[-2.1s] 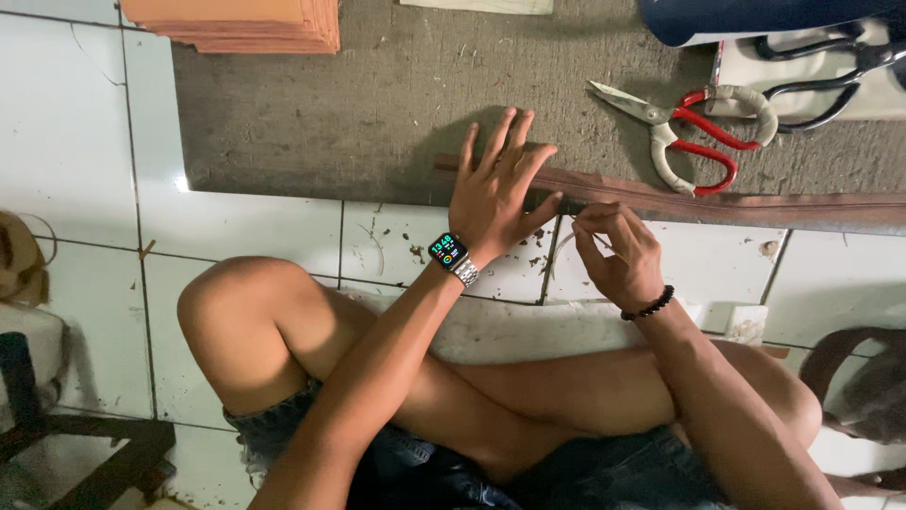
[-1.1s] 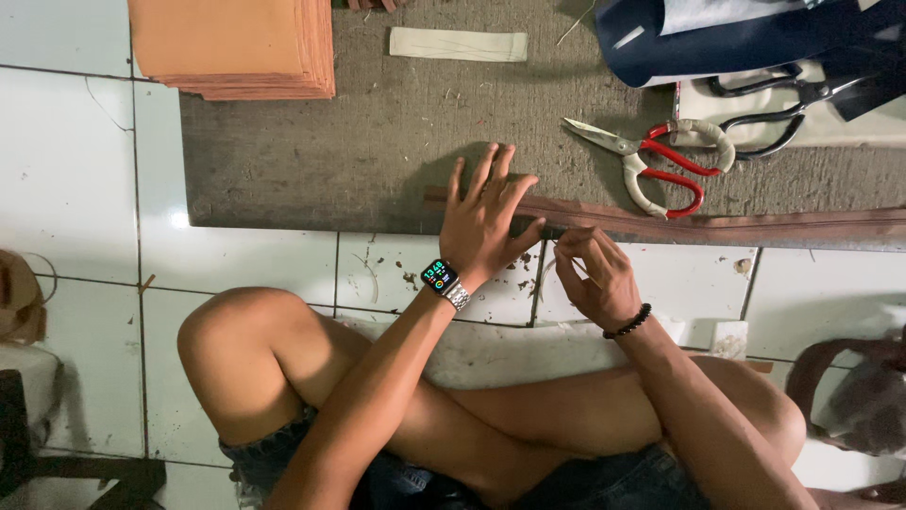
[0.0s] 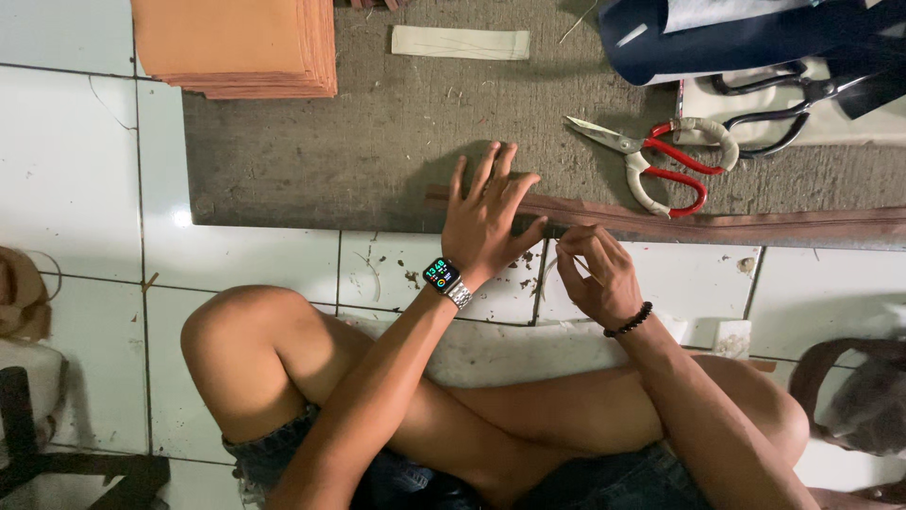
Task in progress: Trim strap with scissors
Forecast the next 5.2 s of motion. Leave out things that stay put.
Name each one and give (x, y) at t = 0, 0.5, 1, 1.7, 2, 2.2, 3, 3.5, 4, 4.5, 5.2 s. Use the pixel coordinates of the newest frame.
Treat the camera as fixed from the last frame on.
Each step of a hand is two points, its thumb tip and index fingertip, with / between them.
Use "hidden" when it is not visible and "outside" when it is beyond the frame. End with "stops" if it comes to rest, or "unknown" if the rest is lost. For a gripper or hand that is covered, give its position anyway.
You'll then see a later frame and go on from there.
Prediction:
thin yellowish stick: (583, 265) (581, 264) (582, 266) (582, 266) (560, 187) (545, 130) (471, 40) stops
left hand: (549, 220)/(536, 178) (548, 220)/(537, 178) (548, 221)/(536, 179) (547, 220)/(536, 178) (509, 195)/(517, 167) (504, 215)/(509, 182) (500, 274)/(513, 219) (488, 280)/(508, 229) (481, 276)/(497, 224) (498, 285)/(501, 228) (494, 290)/(497, 232)
right hand: (563, 245)/(565, 255) (563, 245)/(564, 254) (563, 246)/(564, 254) (561, 247)/(561, 254) (596, 203)/(593, 227) (538, 148)/(559, 159) (564, 276)/(577, 223) (577, 280)/(593, 222) stops

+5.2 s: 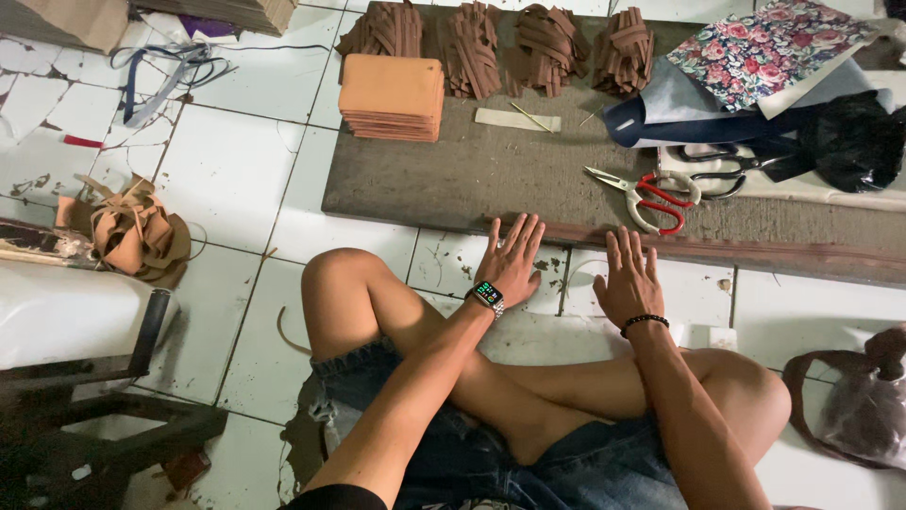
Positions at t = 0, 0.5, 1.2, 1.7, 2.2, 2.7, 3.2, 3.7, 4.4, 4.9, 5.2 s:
red and white handled scissors: (644, 193) (644, 193) (644, 193) (644, 193) (640, 190) (605, 267) (583, 293) stops
right hand: (599, 279)/(611, 234) (600, 278)/(612, 234) (602, 281)/(613, 233) (621, 245)/(630, 226) (640, 208)/(639, 182) (600, 257)/(592, 257) (566, 277)/(568, 293) (566, 272)/(570, 293) stops

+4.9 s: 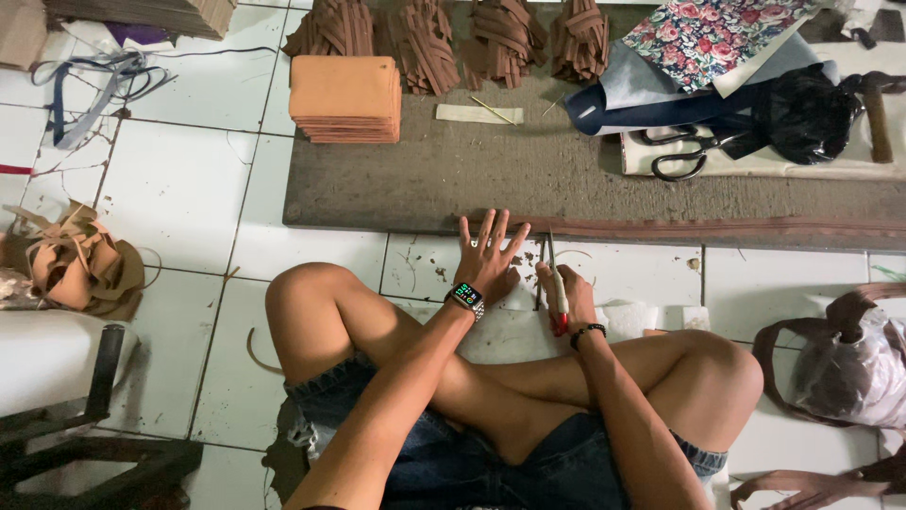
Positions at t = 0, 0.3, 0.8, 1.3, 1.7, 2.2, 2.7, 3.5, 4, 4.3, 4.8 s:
red and white handled scissors: (555, 283) (555, 282) (554, 280) (550, 274) (549, 271) (547, 262) (545, 261) (553, 249) (552, 257) (554, 257) (607, 241)
long brown zipper strap: (678, 228) (678, 228) (678, 228) (675, 223) (655, 221) (645, 217) (645, 216) (668, 217) (668, 217) (668, 217) (688, 219)
short brown zipper strap piece: hidden hidden hidden hidden hidden hidden hidden (454, 173) (445, 164) (443, 156) (439, 158)
left hand: (510, 261)/(528, 225) (511, 263)/(527, 225) (507, 254)/(529, 222) (538, 218)/(535, 211) (532, 214)/(529, 218) (530, 214)/(527, 218) (530, 219)/(526, 219) (456, 131)/(449, 129) (453, 167)/(451, 141) (444, 165)/(449, 136) (523, 224)/(538, 202)
right hand: (539, 263)/(547, 283) (538, 262)/(546, 281) (539, 262)/(547, 281) (535, 268)/(545, 285) (531, 263)/(542, 281) (531, 254)/(540, 273) (534, 249)/(538, 270) (534, 241)/(537, 264) (532, 247)/(543, 269) (536, 248)/(545, 265) (595, 242)/(611, 229)

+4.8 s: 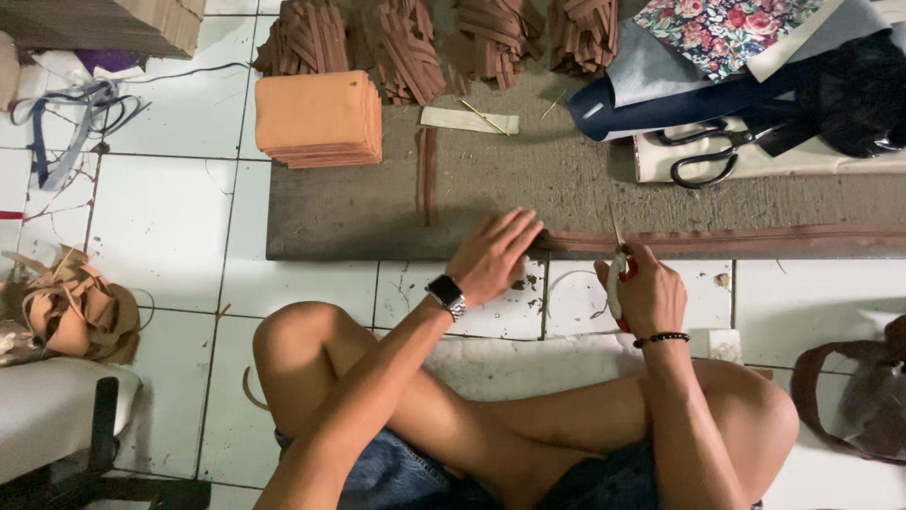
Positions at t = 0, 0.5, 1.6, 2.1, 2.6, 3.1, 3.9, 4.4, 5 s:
red and white handled scissors: (619, 269) (592, 183) stops
long brown zipper strap: (715, 244) (730, 252) (690, 271) stops
left hand: (521, 253)/(537, 227) (519, 274)/(528, 243) (511, 298)/(493, 252) (511, 297)/(487, 249) (512, 297)/(482, 248) (512, 295)/(484, 246) (515, 301)/(499, 248) stops
right hand: (605, 269)/(624, 252) (604, 194)/(588, 174) (565, 297)/(577, 247) (569, 300)/(576, 250) (568, 302)/(575, 251) (566, 303)/(572, 251) (568, 301)/(572, 249) stops

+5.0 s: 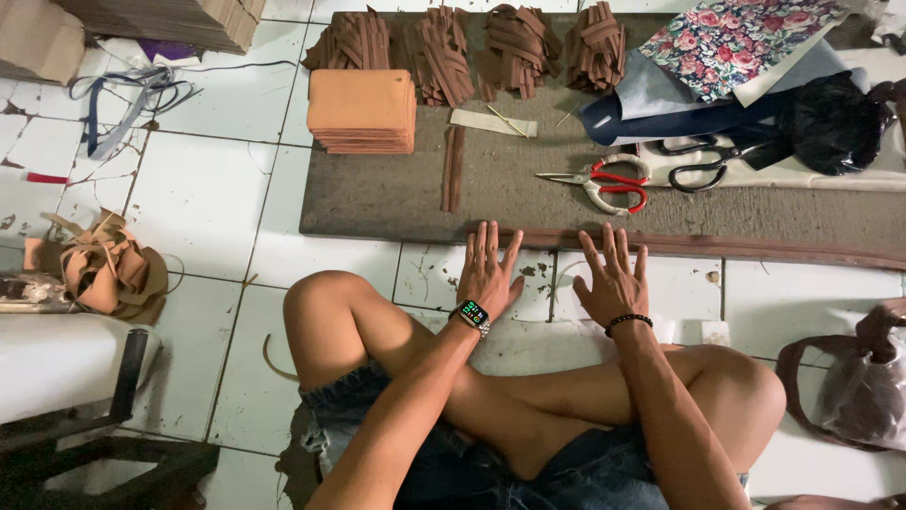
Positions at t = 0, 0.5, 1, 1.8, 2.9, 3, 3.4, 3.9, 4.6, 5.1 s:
red and white handled scissors: (597, 181) (597, 181) (591, 182) (570, 303) stops
right hand: (578, 280)/(581, 233) (581, 276)/(595, 228) (610, 211)/(599, 167) (553, 297)/(553, 310) (552, 292)/(561, 314) (553, 292)/(560, 313) (554, 288)/(561, 310) (552, 288)/(560, 307) stops

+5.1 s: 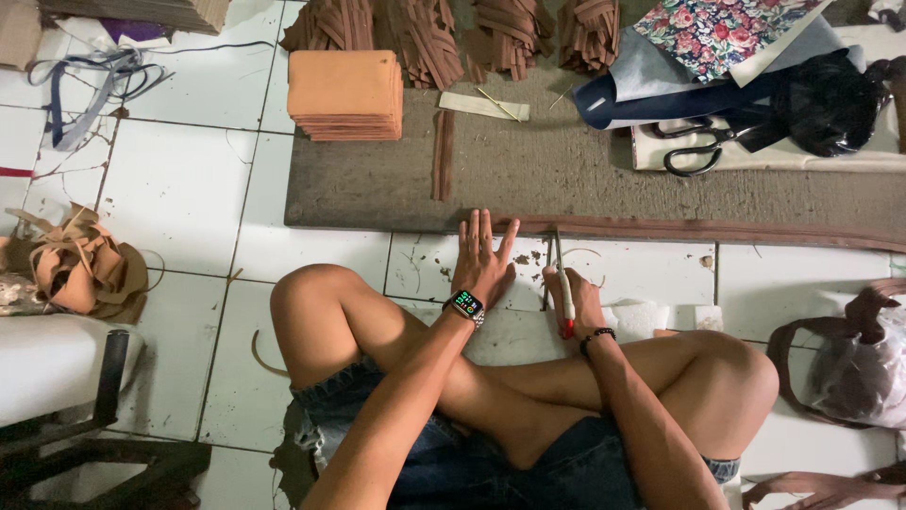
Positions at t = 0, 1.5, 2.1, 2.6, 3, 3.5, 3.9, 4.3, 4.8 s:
red and white handled scissors: (562, 283) (554, 272) (554, 269) (553, 271) (551, 265) stops
long brown zipper strap: (687, 228) (654, 210) (648, 210) (647, 208) (645, 207) (647, 207) (651, 208) (651, 207) (687, 206)
left hand: (504, 254)/(515, 221) (537, 210)/(532, 218) stops
right hand: (545, 270)/(554, 290) (539, 265)/(545, 280) (537, 261)/(543, 275) stops

